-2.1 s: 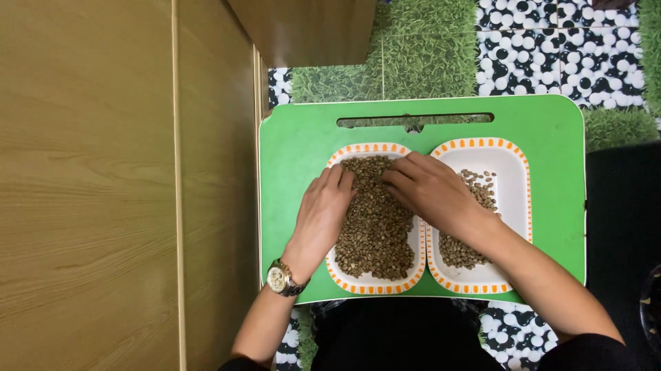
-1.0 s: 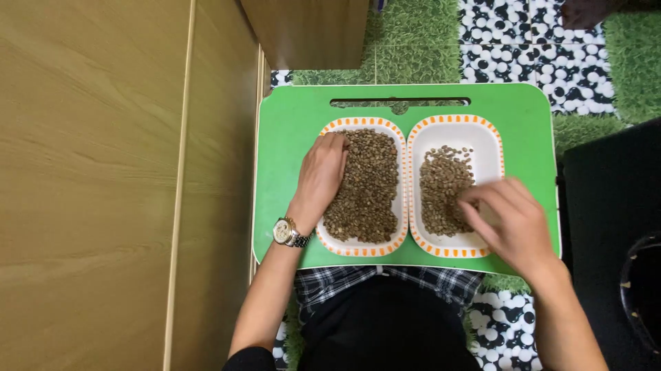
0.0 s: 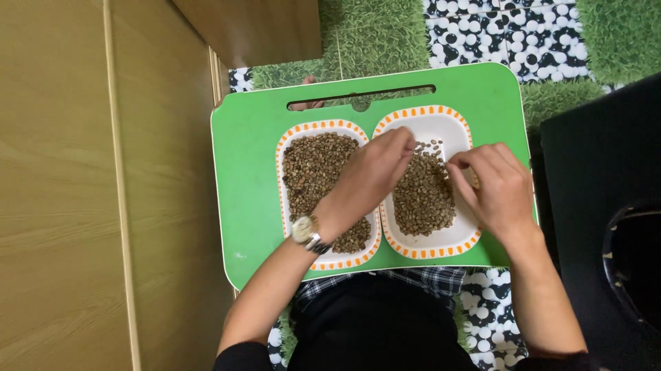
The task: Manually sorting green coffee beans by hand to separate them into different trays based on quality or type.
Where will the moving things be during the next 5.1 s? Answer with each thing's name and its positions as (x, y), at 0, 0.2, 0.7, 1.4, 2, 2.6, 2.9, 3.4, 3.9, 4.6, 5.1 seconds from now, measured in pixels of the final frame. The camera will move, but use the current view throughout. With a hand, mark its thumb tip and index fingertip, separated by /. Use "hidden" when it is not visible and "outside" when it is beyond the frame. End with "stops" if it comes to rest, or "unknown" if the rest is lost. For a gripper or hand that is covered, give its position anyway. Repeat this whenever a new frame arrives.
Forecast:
green coffee bean: hidden hidden hidden hidden (284, 193) (290, 236) (287, 235) (289, 239) hidden hidden hidden
left hand: (404, 153)/(408, 149) (429, 159)/(430, 154) (291, 183)/(287, 170) (299, 176)/(301, 163) (287, 197)/(286, 192) (289, 242)/(288, 232) (286, 244)/(284, 230) (288, 246)/(286, 233) (302, 242)/(301, 231) (434, 225)/(424, 216) (328, 244)/(315, 233)
right hand: (456, 164)/(459, 164) (455, 162)/(459, 160) (376, 175)/(378, 162) (380, 186)/(380, 170) (360, 183)/(361, 171) (300, 184)/(293, 172) (300, 180)/(291, 169) (295, 176)/(290, 169) (338, 197)/(337, 189) (452, 204)/(452, 194) (372, 225)/(378, 212)

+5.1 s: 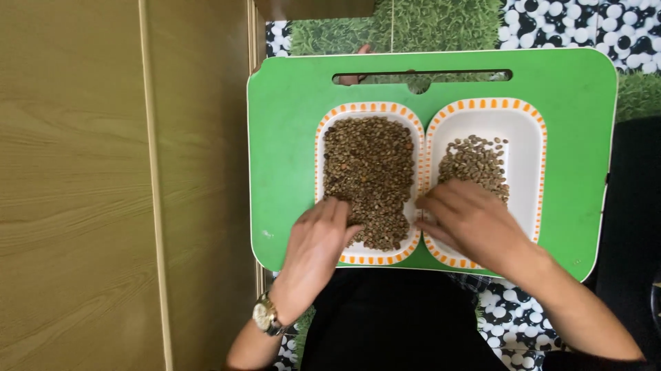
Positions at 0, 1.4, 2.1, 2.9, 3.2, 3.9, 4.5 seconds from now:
green coffee bean: hidden (372, 195) (395, 198) (486, 190) (503, 196) hidden hidden
left hand: (365, 232)/(352, 218) (359, 202)/(365, 190) (351, 199)/(362, 190) (396, 202)/(397, 195) (459, 217)/(461, 212) (380, 204)/(371, 197) (390, 208)/(378, 206)
right hand: (417, 219)/(424, 206) (376, 198)/(381, 188) (398, 201)/(401, 194) (497, 196)/(498, 185) (510, 203)/(513, 189) (398, 198)/(399, 193) (401, 197)/(410, 199)

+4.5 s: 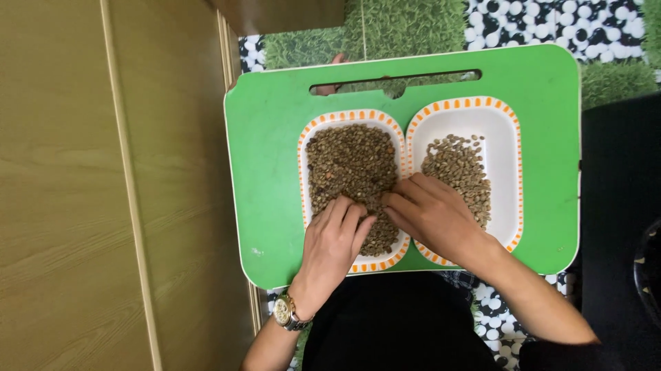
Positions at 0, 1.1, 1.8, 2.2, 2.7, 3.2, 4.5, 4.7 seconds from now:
left hand: (376, 215)/(365, 214) (360, 223)/(363, 217) (341, 208)/(337, 206) (377, 214)/(361, 216) (442, 230)/(434, 224) (343, 211)/(330, 201) (342, 207)/(333, 208) (346, 209)/(340, 208)
right hand: (386, 203)/(394, 204) (390, 210)/(394, 199) (360, 206)/(367, 203) (412, 206)/(417, 202) (460, 192)/(465, 189) (368, 201)/(375, 190) (358, 199)/(365, 195) (364, 199)/(371, 194)

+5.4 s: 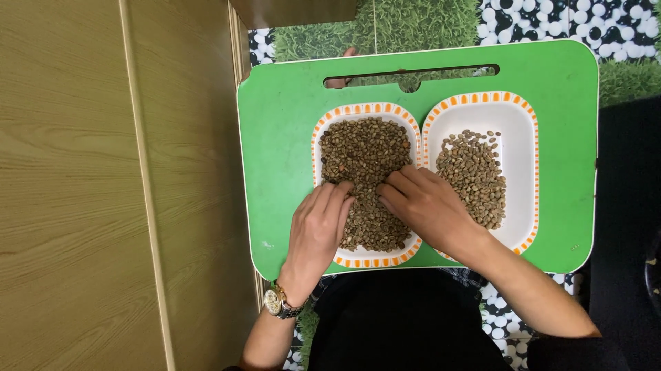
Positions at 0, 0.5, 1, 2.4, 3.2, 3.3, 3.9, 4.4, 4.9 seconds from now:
green coffee bean: (378, 193) (433, 199) (490, 190) hidden hidden hidden hidden hidden hidden
left hand: (354, 195)/(356, 184) (389, 201)/(388, 196) (443, 229)/(461, 211) (350, 207)/(344, 207) (397, 209)/(395, 206) (440, 212)/(444, 209) (377, 239)/(363, 225) (364, 218)/(357, 211) (361, 221)/(357, 212)
right hand: (383, 193)/(390, 192) (437, 199)/(444, 193) (494, 190)/(507, 185) (414, 197)/(418, 192) (503, 194)/(512, 186) (508, 197)/(518, 189) (423, 221)/(428, 209) (383, 216)/(388, 205) (375, 213)/(380, 204)

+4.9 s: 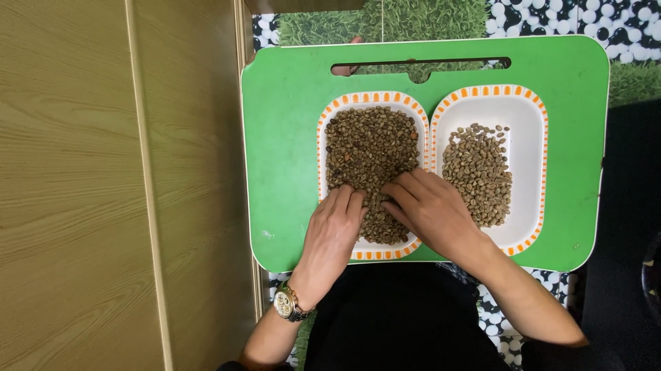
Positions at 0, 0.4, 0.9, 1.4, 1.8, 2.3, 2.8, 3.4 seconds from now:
green coffee bean: hidden (382, 197) (431, 198) (509, 196) hidden hidden hidden hidden
left hand: (368, 207)/(364, 198) (367, 206)/(362, 202) (370, 204)/(368, 205) (451, 235)/(473, 227) (402, 208)/(407, 201) (376, 199)/(386, 189) (382, 197)/(381, 199) (401, 209)/(401, 203)
right hand: (383, 199)/(389, 190) (385, 196)/(389, 190) (436, 200)/(439, 196) (514, 199)/(519, 194) (472, 203)/(479, 196) (415, 208)/(423, 200) (411, 200)/(421, 200) (445, 202)/(451, 194)

